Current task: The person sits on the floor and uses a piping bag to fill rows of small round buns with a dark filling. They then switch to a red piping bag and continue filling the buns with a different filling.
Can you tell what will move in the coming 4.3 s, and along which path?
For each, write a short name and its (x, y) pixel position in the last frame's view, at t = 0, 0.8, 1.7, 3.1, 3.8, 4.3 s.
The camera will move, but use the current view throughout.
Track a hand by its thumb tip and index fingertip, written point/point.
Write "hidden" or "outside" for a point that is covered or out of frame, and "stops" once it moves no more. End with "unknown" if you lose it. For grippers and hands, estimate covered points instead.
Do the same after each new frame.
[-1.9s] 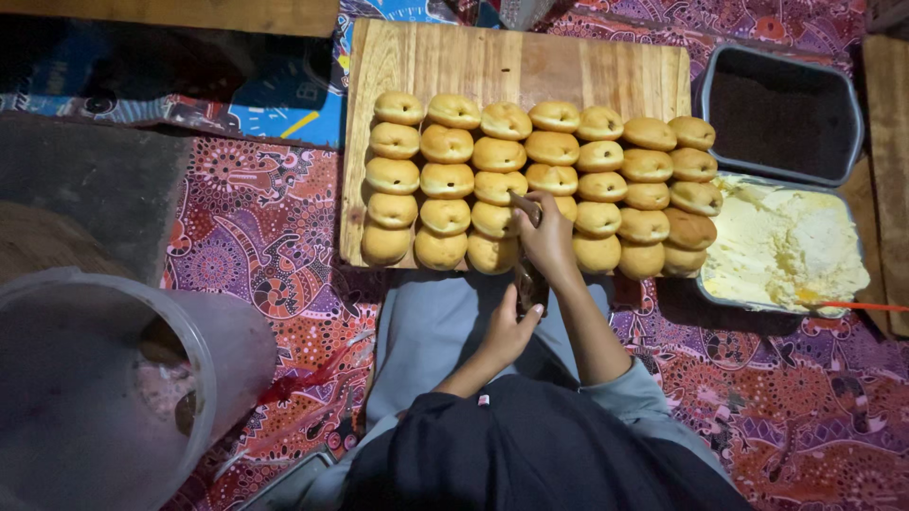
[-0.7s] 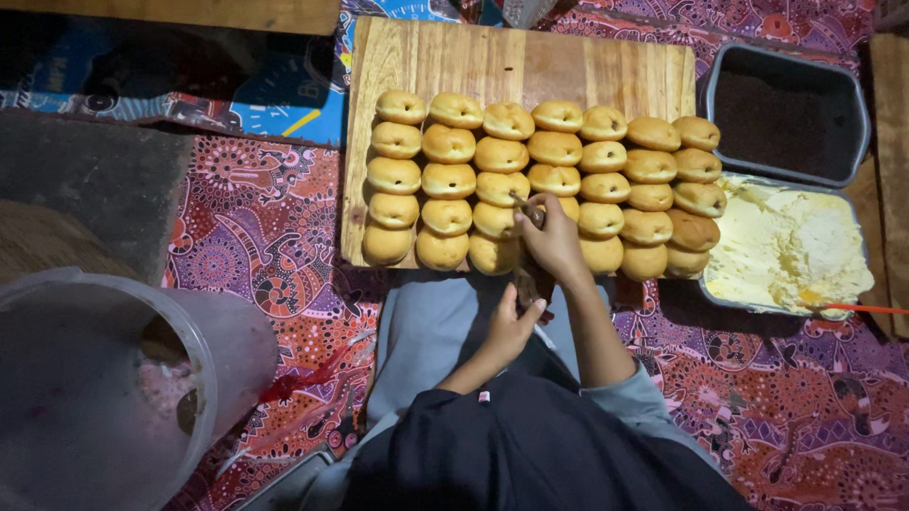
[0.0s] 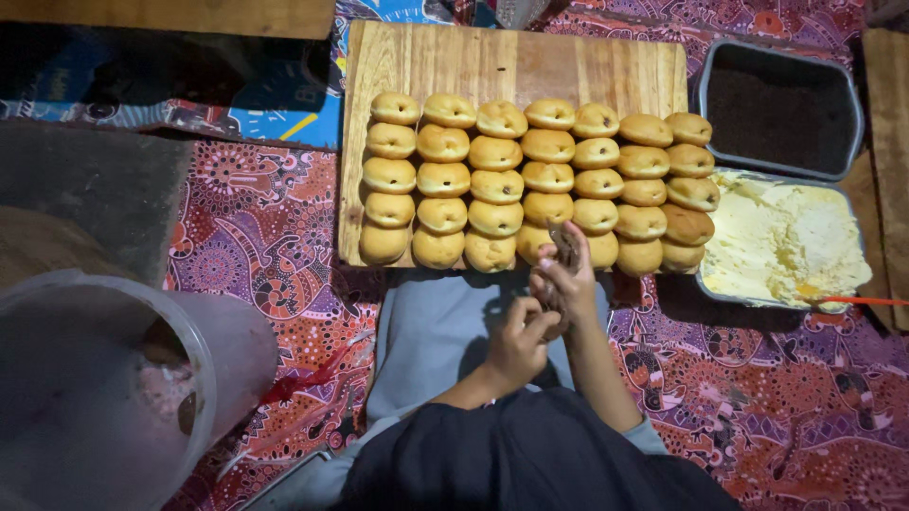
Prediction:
brown chocolate piping bag: (560, 267) (556, 216) (544, 205) (544, 208) (555, 180) (547, 180)
left hand: (545, 329)/(555, 318) (468, 298)/(470, 284) (483, 305)/(485, 297) stops
right hand: (543, 263)/(564, 224) (541, 185)/(522, 158) (510, 155)/(513, 148) (515, 164)/(528, 164) (523, 128)/(542, 131) (518, 123)/(522, 128)

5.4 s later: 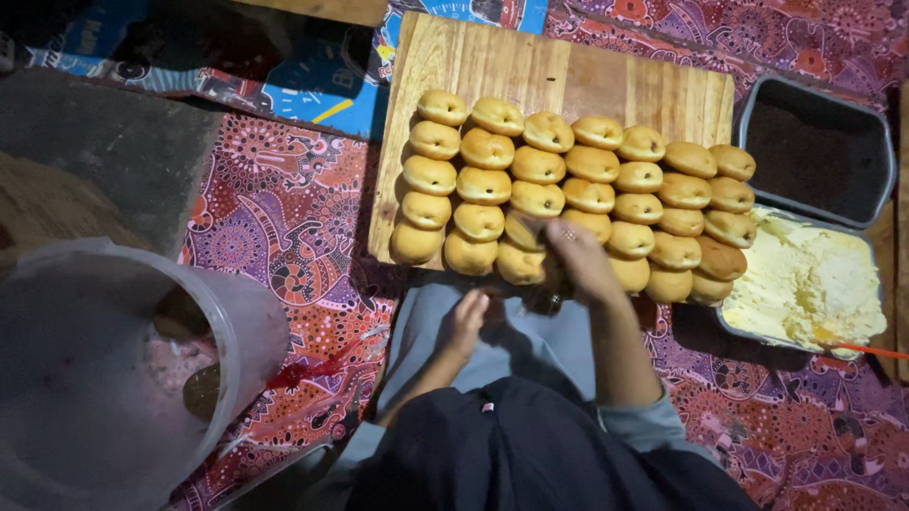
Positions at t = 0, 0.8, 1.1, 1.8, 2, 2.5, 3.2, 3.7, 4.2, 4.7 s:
brown chocolate piping bag: (548, 273) (438, 311) (436, 310) (431, 307) (430, 307) (433, 309) (444, 307) (455, 282) stops
left hand: (486, 294)/(495, 290) (451, 343)/(438, 333) (447, 343)/(435, 331) (442, 334)/(431, 330) (440, 336)/(432, 332) (442, 341)/(430, 339) (457, 341)/(449, 332) (469, 315)/(460, 302) (459, 311)/(453, 299) (459, 307)/(450, 295)
right hand: (551, 227)/(538, 234) (434, 287)/(436, 285) (431, 283)/(434, 281) (426, 261)/(423, 272) (428, 260)/(424, 276) (432, 265)/(431, 283) (437, 276)/(436, 277) (449, 239)/(448, 255) (453, 225)/(455, 218) (463, 227)/(458, 225)

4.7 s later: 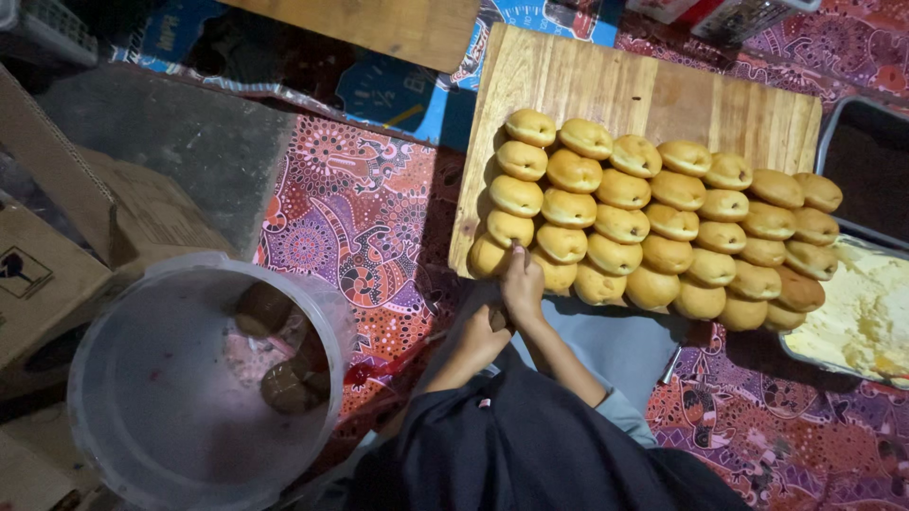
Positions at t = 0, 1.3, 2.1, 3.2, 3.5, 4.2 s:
brown chocolate piping bag: (504, 295) (522, 289) (535, 272) (534, 266) stops
left hand: (509, 326)/(499, 312) (527, 331)/(520, 333) (540, 330)/(534, 322) (529, 321)/(536, 314) stops
right hand: (520, 248)/(512, 243) (496, 283)/(520, 254) (519, 240)/(537, 216) (532, 219)/(530, 211) stops

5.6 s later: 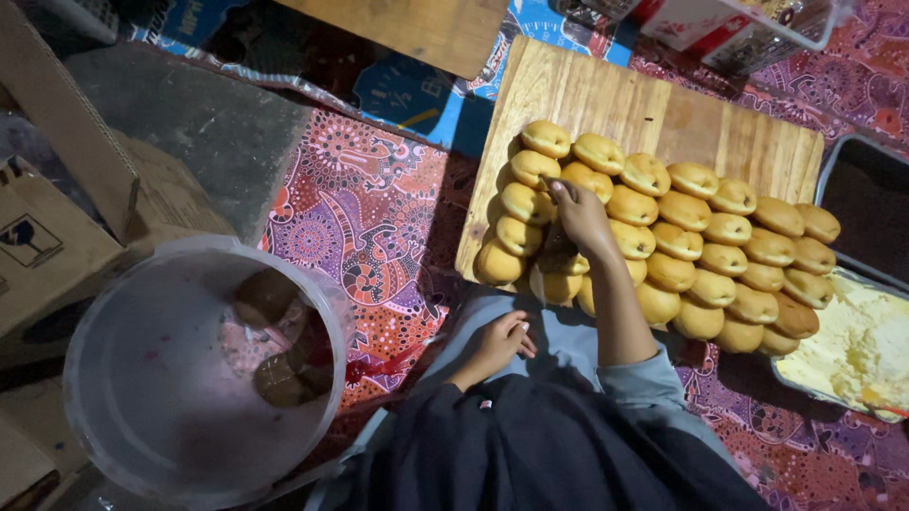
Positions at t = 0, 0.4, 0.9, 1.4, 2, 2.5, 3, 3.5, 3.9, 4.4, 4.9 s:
brown chocolate piping bag: (558, 236) (548, 231) (549, 231) (567, 237) (563, 272) (578, 219) (579, 209) (577, 212) (578, 212) (578, 233) (433, 308)
left hand: (526, 326)/(530, 317) (526, 325)/(533, 320) (526, 324)/(531, 322) (523, 323)/(529, 315) (556, 316)/(550, 304) (582, 259)/(574, 249) (585, 245)/(577, 243) (583, 246)/(576, 242) (585, 248)/(576, 247) (587, 279)/(574, 273) (452, 316)/(439, 295)
right hand: (554, 184)/(550, 181) (549, 178)/(544, 179) (555, 181)/(548, 184) (571, 201)/(561, 198) (581, 247)/(573, 237) (565, 161)/(562, 165) (561, 164)/(563, 173) (557, 151)/(569, 162) (561, 147)/(567, 158) (563, 178)/(561, 179) (464, 325)/(457, 298)

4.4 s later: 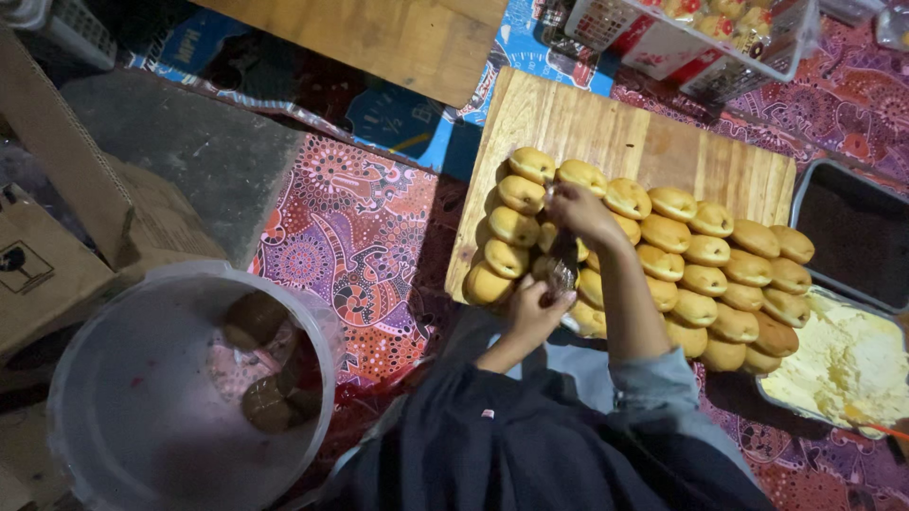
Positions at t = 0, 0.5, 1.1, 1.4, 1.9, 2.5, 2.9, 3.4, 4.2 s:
brown chocolate piping bag: (562, 253) (424, 327) (354, 352) (349, 361) stops
red piping bag: (354, 395) (354, 395) (354, 395) (354, 395) (321, 402) (493, 426) (591, 401) (600, 429) (664, 454)
left hand: (572, 297)/(559, 291) (441, 335)/(429, 315) (338, 354)/(328, 353) (332, 389)/(306, 416) (340, 379)/(319, 386) (495, 410)/(485, 384) (538, 430)/(547, 411) (570, 439)/(581, 431) (627, 453)/(620, 470)
right hand: (546, 201)/(544, 202) (452, 344)/(446, 317) (483, 387)/(480, 368) (519, 428)/(515, 412) (493, 434)/(488, 413) (497, 458)/(487, 424) (595, 401)/(586, 365) (598, 453)/(570, 413) (642, 467)/(620, 453)

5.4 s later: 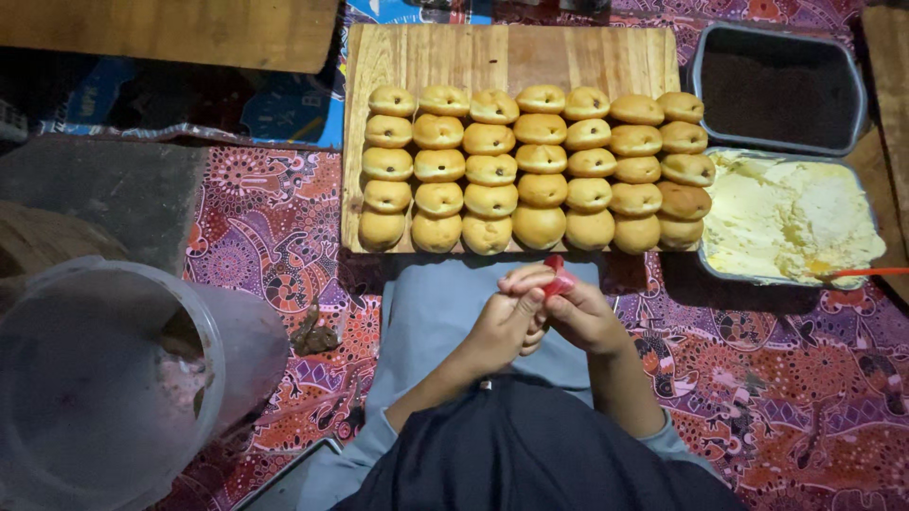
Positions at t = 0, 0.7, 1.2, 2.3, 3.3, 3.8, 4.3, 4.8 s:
red piping bag: (555, 280) (560, 268) (560, 258) (454, 279) (446, 290) (447, 290) (448, 288) (449, 283)
left hand: (535, 290)/(539, 323) (530, 283)/(550, 282) (539, 290)/(541, 299) (477, 389)/(472, 389) (473, 404)/(468, 404) (477, 402)/(472, 404) (480, 404)/(474, 404) (475, 395)/(470, 397)
right hand: (548, 300)/(516, 291) (552, 272)/(526, 279) (556, 256)/(546, 266) (427, 291)/(431, 279) (423, 296)/(432, 294) (428, 283)/(439, 296) (428, 271)/(433, 283) (430, 257)/(435, 273)

